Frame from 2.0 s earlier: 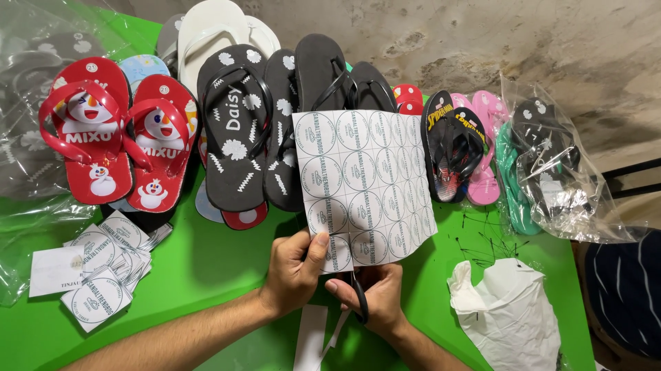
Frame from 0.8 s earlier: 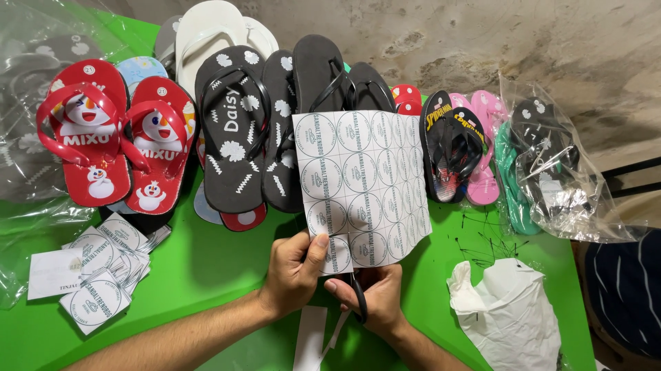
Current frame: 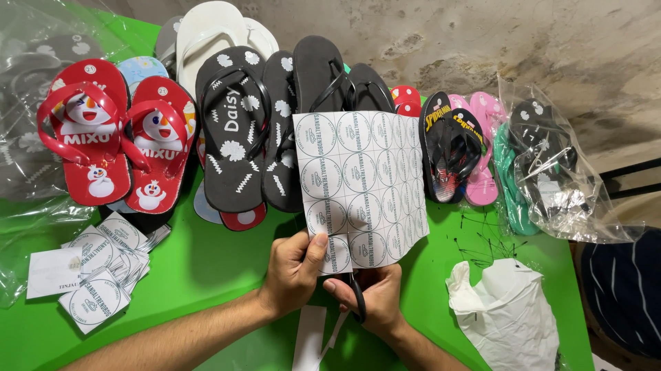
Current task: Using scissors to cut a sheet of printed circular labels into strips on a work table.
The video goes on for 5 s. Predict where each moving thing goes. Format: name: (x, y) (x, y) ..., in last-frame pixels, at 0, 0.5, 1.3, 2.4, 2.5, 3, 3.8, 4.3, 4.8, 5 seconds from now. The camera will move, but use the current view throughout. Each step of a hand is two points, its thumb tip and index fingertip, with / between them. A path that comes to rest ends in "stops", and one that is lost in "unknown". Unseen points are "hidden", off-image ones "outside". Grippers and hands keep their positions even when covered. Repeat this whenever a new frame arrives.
left hand: (323, 239)/(306, 265) (323, 240)/(308, 265) (322, 239)/(307, 264) (322, 239)/(308, 265) (322, 240)/(312, 263) (323, 243)/(311, 262) (324, 242)/(314, 261) (325, 244)/(316, 261) (324, 260)/(332, 254) (321, 260)/(342, 249)
right hand: (325, 283)/(340, 279) (325, 283)/(342, 284) (324, 282)/(342, 285) (323, 282)/(342, 290) (323, 282)/(341, 287) (323, 287)/(337, 256) (324, 287)/(336, 260) (325, 288)/(338, 262) (326, 287)/(337, 253) (332, 288)/(351, 244)

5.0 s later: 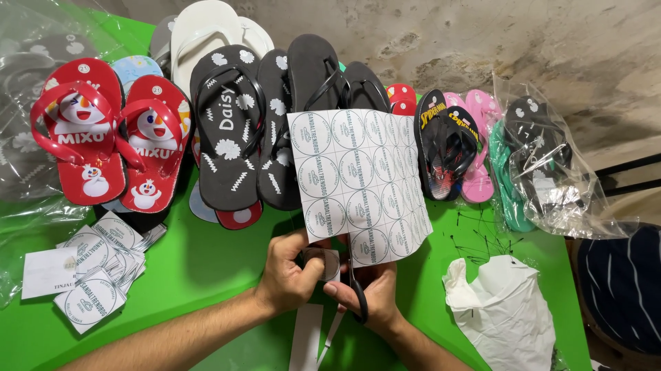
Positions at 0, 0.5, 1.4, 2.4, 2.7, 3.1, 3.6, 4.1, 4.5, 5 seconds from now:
sheet of printed circular labels: (359, 183) (361, 186) (330, 181) (347, 243) (332, 239) (286, 157) (306, 134) (309, 153) (305, 153) (305, 156)
black-handled scissors: (353, 282) (356, 283) (356, 287) (368, 321) (367, 321) (351, 284) (370, 282) (352, 283) (348, 282) (345, 283)
small square paper label: (323, 264) (314, 264) (315, 287) stops
left hand: (317, 257)/(337, 246) (319, 262)/(319, 259) (318, 267)/(332, 239) (327, 257)/(340, 226) (328, 251)/(342, 219) (329, 249)/(342, 216) (309, 228)/(307, 257) (331, 242)/(332, 220) (318, 239)/(331, 214) (324, 244)/(337, 214)
right hand: (328, 286)/(347, 241) (330, 284)/(344, 259) (330, 292)/(334, 264) (339, 312)/(343, 274) (334, 307)/(337, 274) (328, 297)/(333, 264) (345, 287)/(354, 252) (329, 288)/(330, 249) (324, 287)/(324, 243) (323, 291)/(333, 238)

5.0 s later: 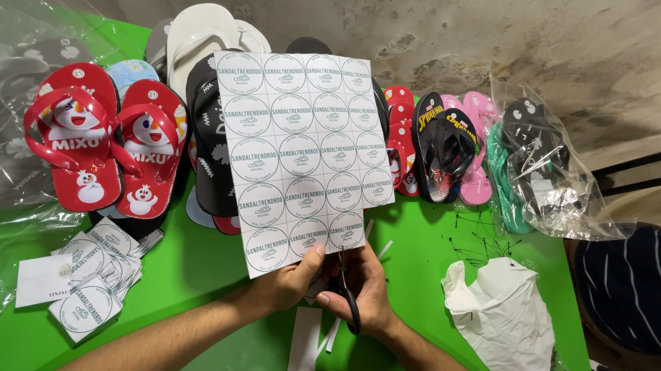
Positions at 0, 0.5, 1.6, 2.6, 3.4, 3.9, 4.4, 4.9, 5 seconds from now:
left hand: (322, 248)/(335, 217) (332, 251)/(344, 223) (331, 251)/(344, 236) (332, 252)/(346, 230) (334, 255)/(347, 233) (335, 256)/(348, 229) stops
right hand: (322, 295)/(331, 242) (323, 295)/(341, 261) (326, 296)/(338, 256) (325, 293)/(337, 259) (327, 293)/(336, 256) (327, 293)/(335, 251) (326, 292)/(335, 253) stops

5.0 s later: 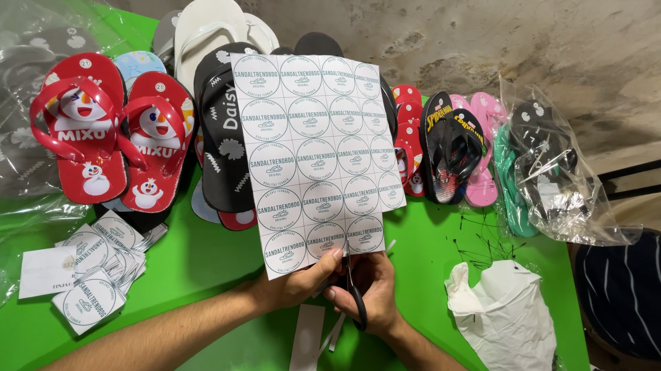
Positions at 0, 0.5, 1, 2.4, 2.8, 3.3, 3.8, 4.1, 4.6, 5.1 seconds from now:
left hand: (339, 252)/(352, 226) (339, 251)/(353, 233) (337, 256)/(348, 229) (337, 250)/(340, 258) (338, 252)/(324, 278) (338, 250)/(329, 270) (336, 248)/(350, 224) (338, 250)/(347, 254) (339, 252)/(331, 273) (339, 253)/(327, 277)

